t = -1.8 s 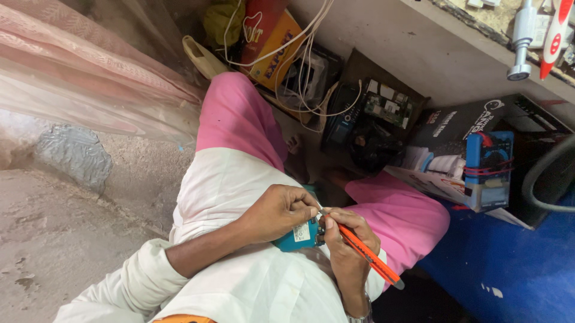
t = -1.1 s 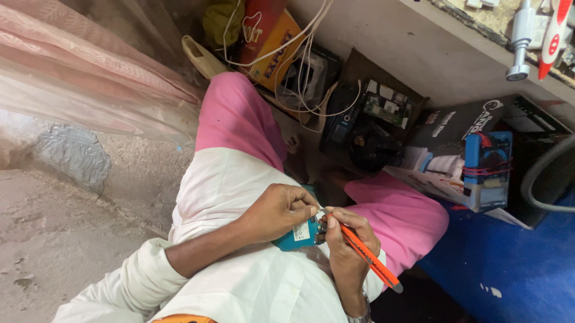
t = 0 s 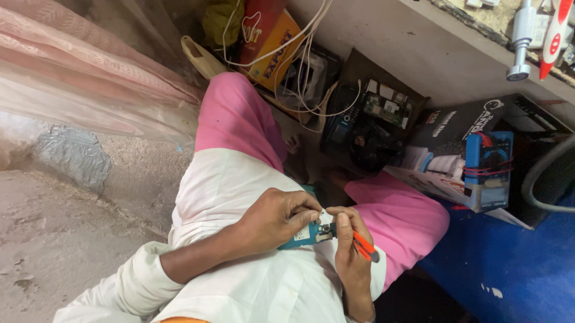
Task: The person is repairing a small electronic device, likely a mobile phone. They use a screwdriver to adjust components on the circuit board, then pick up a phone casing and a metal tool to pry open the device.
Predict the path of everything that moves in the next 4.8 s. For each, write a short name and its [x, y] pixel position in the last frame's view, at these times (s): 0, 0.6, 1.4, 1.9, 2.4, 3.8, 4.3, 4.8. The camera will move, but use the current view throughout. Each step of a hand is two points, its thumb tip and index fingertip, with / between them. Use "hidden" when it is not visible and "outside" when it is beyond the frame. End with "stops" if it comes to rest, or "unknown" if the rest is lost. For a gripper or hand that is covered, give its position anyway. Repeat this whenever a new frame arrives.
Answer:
right hand: [342, 217]/[329, 212] [330, 226]/[334, 215] [323, 219]/[328, 211] [322, 219]/[326, 212] [324, 220]/[326, 212] [332, 220]/[332, 211] [333, 224]/[335, 213] [336, 229]/[343, 219]

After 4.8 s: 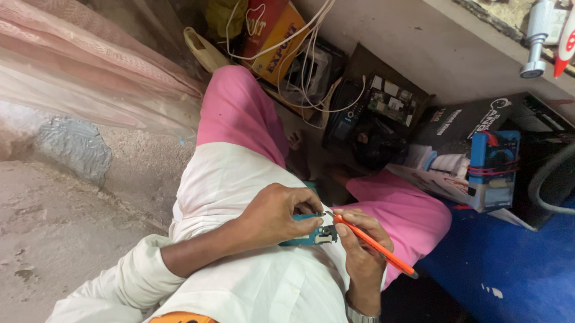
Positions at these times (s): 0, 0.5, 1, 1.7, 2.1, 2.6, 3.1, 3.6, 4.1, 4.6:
teal phone circuit board: [307, 233] [308, 234] [309, 234] [309, 235] [308, 235] [303, 228] [301, 227] [298, 237] [352, 187] [451, 82]
orange tweezers: [372, 243] [373, 243] [372, 242] [372, 241] [380, 241] [363, 231] [361, 231] [358, 237] [434, 185] [506, 34]
left hand: [319, 222]/[317, 209] [320, 221]/[316, 211] [319, 219]/[315, 210] [317, 219]/[316, 211] [318, 217]/[315, 214] [314, 207]/[315, 208] [316, 206]/[314, 208] [314, 209]/[313, 213] [354, 183]/[355, 193] [289, 156]/[298, 141]
right hand: [339, 227]/[346, 216] [341, 229]/[346, 218] [338, 230]/[343, 219] [338, 230]/[344, 220] [348, 225]/[352, 217] [329, 229]/[326, 226] [326, 226]/[324, 232] [323, 233]/[324, 240] [382, 182]/[375, 192] [479, 48]/[478, 87]

